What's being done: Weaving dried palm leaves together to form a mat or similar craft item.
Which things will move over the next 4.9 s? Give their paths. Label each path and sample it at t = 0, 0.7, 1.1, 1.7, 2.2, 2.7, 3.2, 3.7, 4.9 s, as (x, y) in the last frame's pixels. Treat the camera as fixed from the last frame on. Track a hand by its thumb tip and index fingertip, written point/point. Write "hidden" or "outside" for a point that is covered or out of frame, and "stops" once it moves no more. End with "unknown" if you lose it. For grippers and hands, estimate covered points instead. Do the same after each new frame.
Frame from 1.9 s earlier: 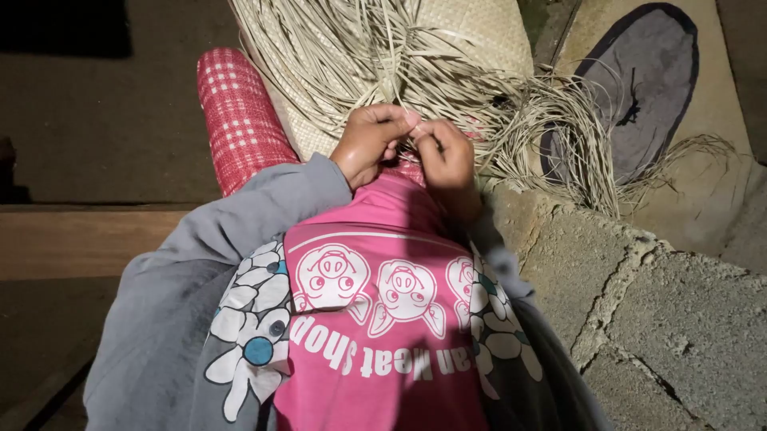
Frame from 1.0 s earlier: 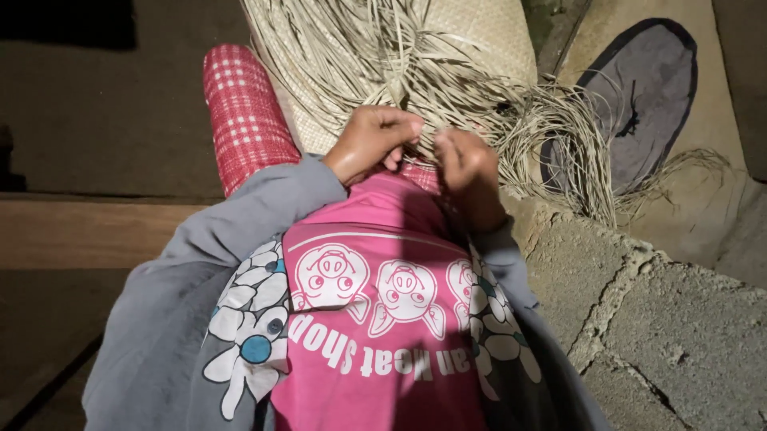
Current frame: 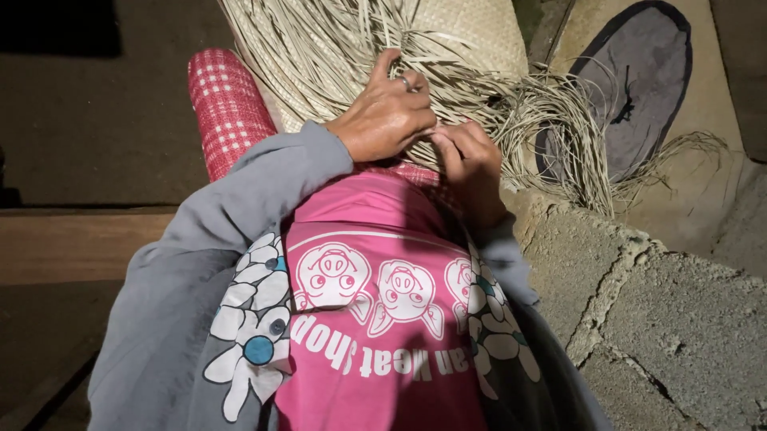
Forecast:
left hand: (438, 125)/(426, 125) (411, 125)/(409, 132) (407, 121)/(405, 128) (405, 120)/(403, 125) (411, 116)/(412, 119) (386, 88)/(383, 84) (378, 101)/(368, 106) (388, 104)/(379, 110) (347, 81)/(337, 84)
right hand: (439, 136)/(433, 133) (421, 149)/(413, 155) (408, 156)/(402, 163) (436, 138)/(429, 146) (432, 135)/(417, 115) (408, 125)/(407, 127) (415, 104)/(414, 99) (390, 101)/(384, 97) (378, 94)/(374, 85)

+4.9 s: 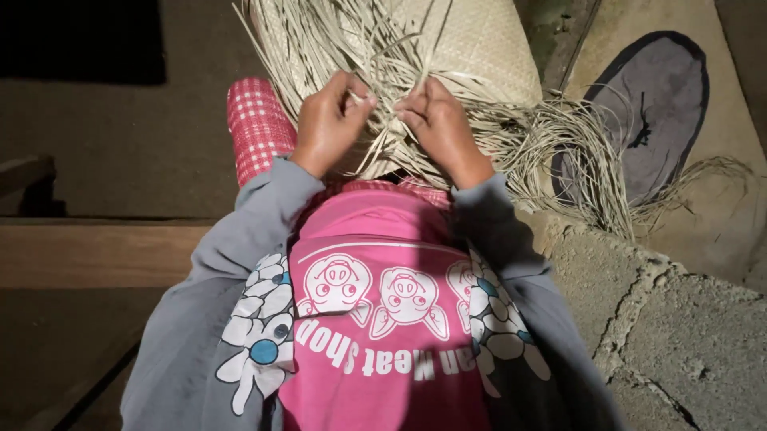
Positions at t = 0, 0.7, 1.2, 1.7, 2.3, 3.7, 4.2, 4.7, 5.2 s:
partly woven palm leaf piece with loose strands: (395, 91) (392, 94) (395, 95) (392, 110) (385, 104) (390, 96) stops
left hand: (370, 100)/(361, 102) (117, 97)/(150, 82) (386, 123)/(386, 111) (171, 73)/(172, 65) (374, 110)/(376, 111) (395, 117)/(392, 122) (392, 125)/(383, 125) (392, 128)/(394, 127) (394, 127)/(396, 121)
right hand: (398, 113)/(394, 104) (403, 102)/(407, 101) (403, 111)/(404, 113) (414, 115)/(419, 120) (403, 120)/(405, 117) (404, 113)/(389, 91) (403, 113)/(397, 96) (404, 118)/(400, 106) (410, 104)/(408, 92)

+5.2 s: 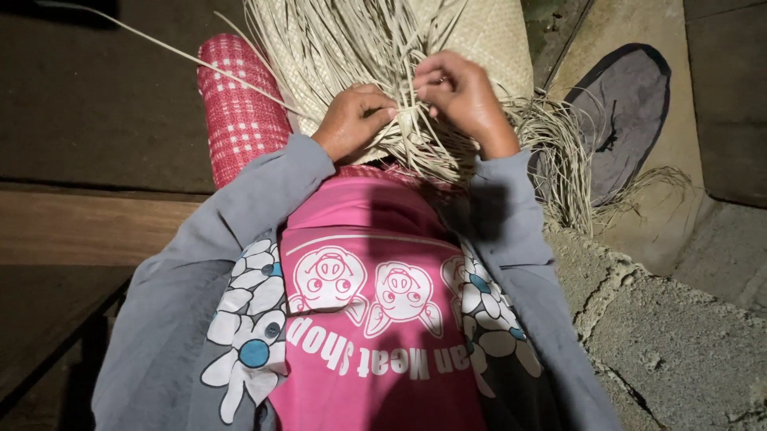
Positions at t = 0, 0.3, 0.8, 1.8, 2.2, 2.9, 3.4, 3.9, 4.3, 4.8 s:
left hand: (395, 113)/(397, 107) (394, 113)/(395, 115) (399, 120)/(404, 118) (410, 125)/(415, 121) (412, 140)/(415, 139) (409, 137)/(406, 142) (409, 134)/(408, 135) (414, 136)/(409, 135) (413, 131)/(416, 127) (411, 127)/(403, 130)
right hand: (419, 92)/(419, 79) (434, 106)/(431, 98) (416, 132)/(414, 131) (415, 116)/(415, 104) (416, 121)/(412, 111) (416, 163)/(422, 158) (427, 138)/(434, 151) (412, 121)/(417, 126) (415, 117)/(421, 110) (416, 127)/(417, 123)

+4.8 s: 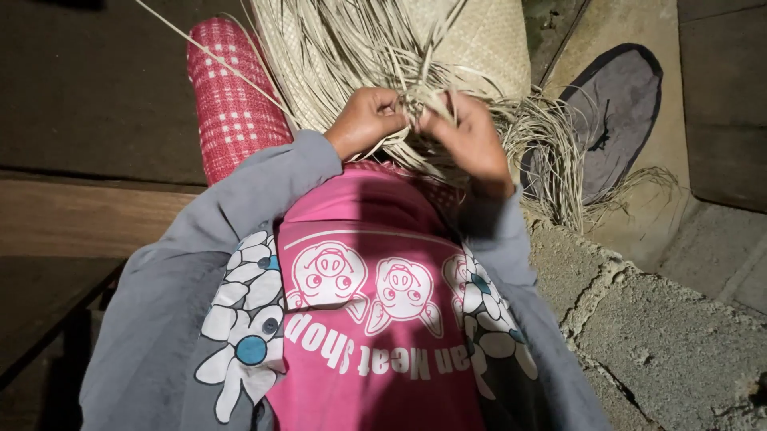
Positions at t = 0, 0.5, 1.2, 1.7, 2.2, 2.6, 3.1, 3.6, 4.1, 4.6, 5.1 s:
left hand: (410, 119)/(402, 122) (409, 119)/(400, 118) (404, 119)/(400, 118) (403, 111)/(401, 114) (402, 111)/(404, 108) (408, 120)/(408, 115) (406, 106)/(402, 112) (393, 104)/(405, 102) (398, 103)/(405, 99) (390, 109)/(402, 103) (406, 88)/(404, 94)
right hand: (417, 119)/(418, 115) (413, 132)/(429, 127) (405, 99)/(406, 107) (438, 87)/(413, 81) (432, 94)/(418, 90) (405, 87)/(409, 90) (421, 108)/(421, 111) (412, 116)/(422, 130) (417, 109)/(416, 105) (417, 109)/(417, 117) (510, 98)/(516, 77)

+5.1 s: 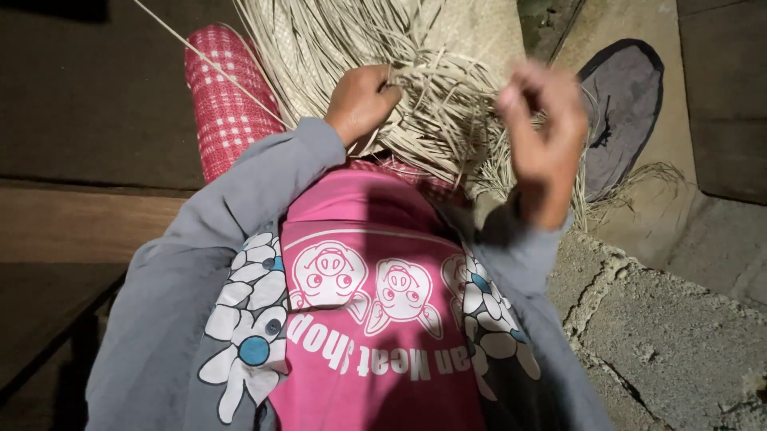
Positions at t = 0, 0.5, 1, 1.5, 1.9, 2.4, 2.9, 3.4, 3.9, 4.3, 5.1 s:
left hand: (399, 90)/(397, 97) (400, 90)/(403, 75) outside (379, 86)/(365, 95) (400, 102)/(378, 117) (388, 97)/(382, 102) (394, 96)/(393, 75) (394, 81)/(395, 68) (390, 81)/(381, 65) (399, 106)/(395, 82) (400, 115)/(391, 115)
right hand: (498, 96)/(504, 75) (452, 105)/(471, 57) (401, 138)/(412, 151) (398, 139)/(400, 143) (397, 147)/(401, 155) (406, 101)/(396, 94) (400, 92)/(401, 93) (330, 203)/(317, 196) (397, 113)/(392, 99) (405, 94)/(404, 84) (393, 61)/(393, 67)

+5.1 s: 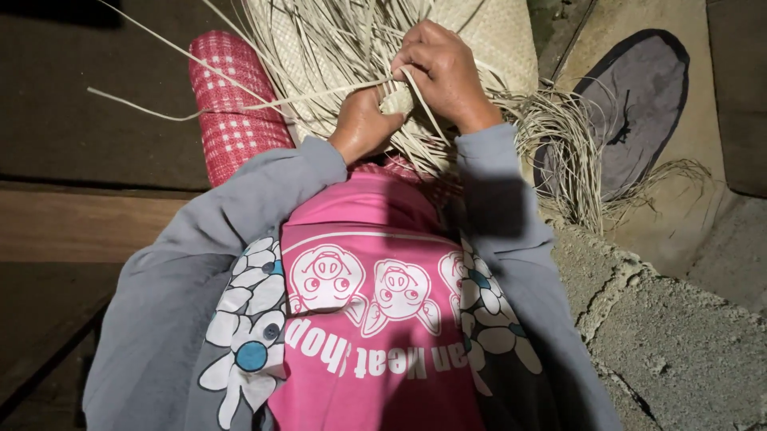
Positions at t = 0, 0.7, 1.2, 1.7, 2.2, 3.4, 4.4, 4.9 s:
left hand: (405, 116)/(395, 117) (374, 68)/(361, 71) (379, 93)/(378, 99) (392, 102)/(390, 105) (394, 102)/(389, 109) (405, 120)/(405, 121) (402, 122)/(409, 118) (401, 125)/(406, 114)
right hand: (395, 63)/(395, 70) (424, 72)/(412, 83) (409, 75)/(401, 58) (423, 90)/(396, 59) (418, 97)/(395, 66) (403, 113)/(402, 105) (403, 148)/(401, 146) (405, 136)/(410, 139)

